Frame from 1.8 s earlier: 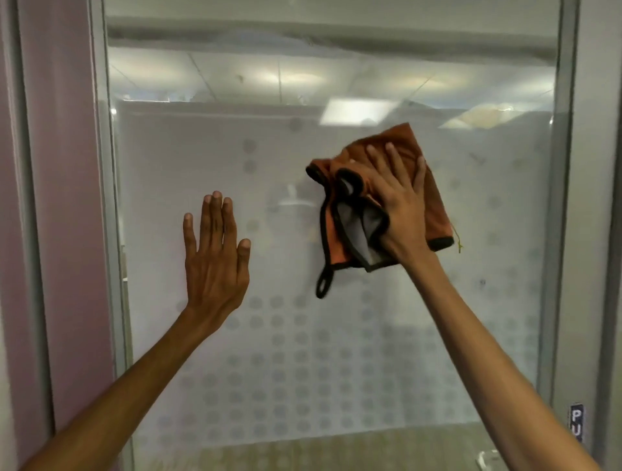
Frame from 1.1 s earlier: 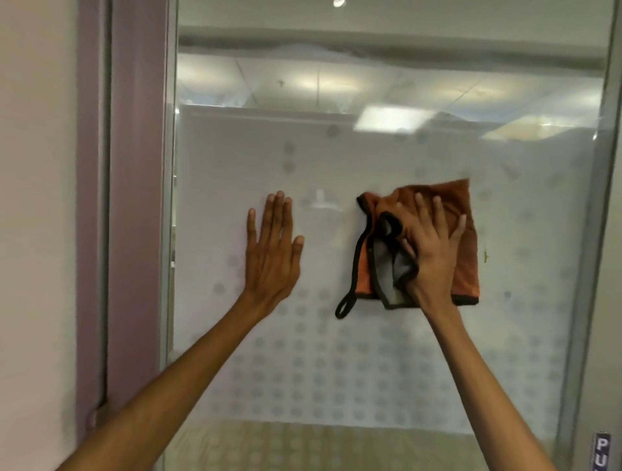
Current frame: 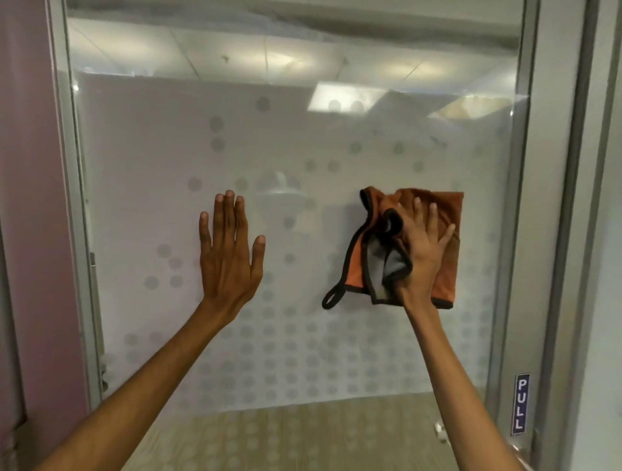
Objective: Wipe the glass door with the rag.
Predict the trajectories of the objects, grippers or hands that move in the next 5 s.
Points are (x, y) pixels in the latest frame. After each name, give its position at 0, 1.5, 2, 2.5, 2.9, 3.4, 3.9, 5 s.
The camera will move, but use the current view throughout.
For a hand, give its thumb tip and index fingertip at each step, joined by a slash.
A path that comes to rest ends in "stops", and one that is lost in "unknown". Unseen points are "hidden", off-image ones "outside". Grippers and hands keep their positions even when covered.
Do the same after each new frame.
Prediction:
orange rag with black trim: (404, 249) (280, 134) (413, 109) (424, 235) (308, 130) (244, 335) (242, 369) (197, 310)
left hand: (257, 233)/(232, 197) (210, 234)/(189, 200) (210, 241)/(185, 203) (210, 240)/(187, 202) (194, 243)/(183, 206) (139, 285)/(136, 239) (159, 325)/(142, 291) (62, 277)/(55, 247)
right hand: (395, 229)/(406, 199) (250, 131)/(242, 103) (409, 86)/(419, 60) (413, 225)/(453, 200) (288, 114)/(290, 82) (220, 343)/(205, 310) (219, 387)/(198, 350) (181, 301)/(186, 263)

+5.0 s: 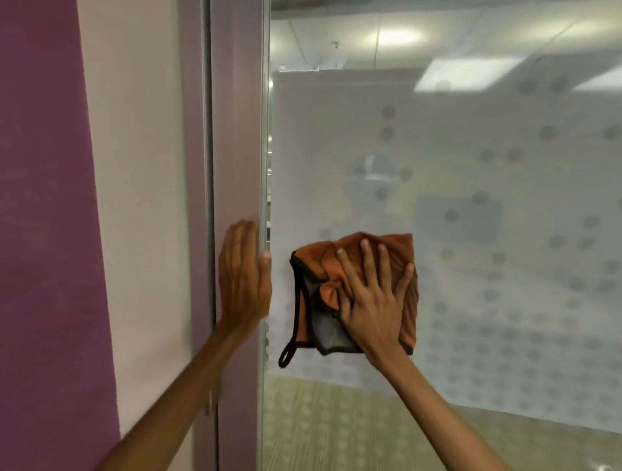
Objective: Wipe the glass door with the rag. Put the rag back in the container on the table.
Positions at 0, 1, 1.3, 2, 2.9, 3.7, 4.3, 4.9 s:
orange rag with black trim: (354, 293) (343, 301) (345, 324) outside outside hidden hidden hidden
left hand: (261, 250)/(252, 224) (290, 289)/(276, 269) (299, 316)/(289, 307) (404, 462)/(391, 465) outside unknown
right hand: (339, 283)/(346, 248) (319, 305)/(310, 272) (343, 341)/(341, 303) outside unknown

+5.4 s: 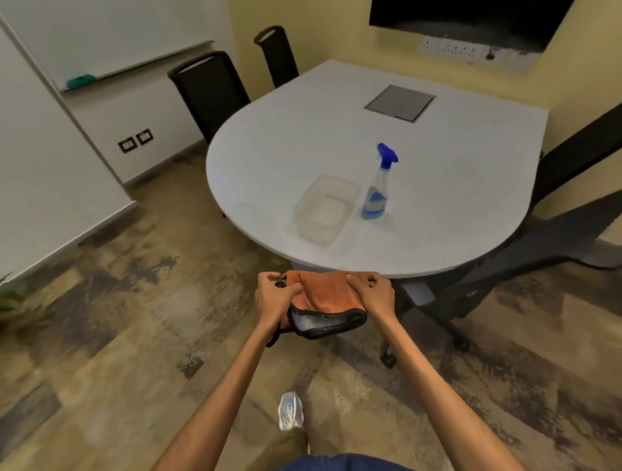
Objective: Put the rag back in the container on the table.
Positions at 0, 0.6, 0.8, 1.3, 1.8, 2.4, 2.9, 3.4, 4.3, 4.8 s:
orange rag with black trim: (325, 302) (317, 218) (323, 206) (328, 207) (323, 212) (324, 220) stops
spray bottle with blue trigger: (379, 186) (379, 186) (379, 186) (379, 186) (379, 186) (379, 186) (379, 186) (384, 186) (353, 142) (337, 163)
left hand: (301, 287)/(280, 278) (301, 199)/(287, 191) (311, 187)/(301, 179) (321, 186)/(314, 180) (316, 187)/(315, 186) (324, 204)/(313, 203) (346, 188)/(346, 176) (379, 186)/(377, 182) (347, 155)/(352, 147) (330, 175)/(333, 167)
right hand: (347, 275)/(359, 277) (336, 205)/(348, 210) (340, 192)/(352, 199) (342, 194)/(354, 199) (337, 205)/(343, 207) (344, 210)/(343, 211) (366, 184)/(383, 186) (377, 175)/(390, 175) (346, 127)/(361, 127) (329, 157)/(343, 155)

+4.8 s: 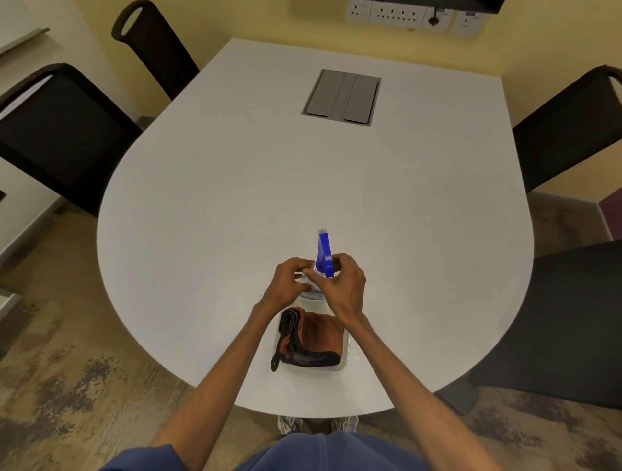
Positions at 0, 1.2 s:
left hand: (313, 286)/(312, 268) (268, 287)/(266, 275)
right hand: (307, 269)/(328, 260) (292, 296)/(302, 287)

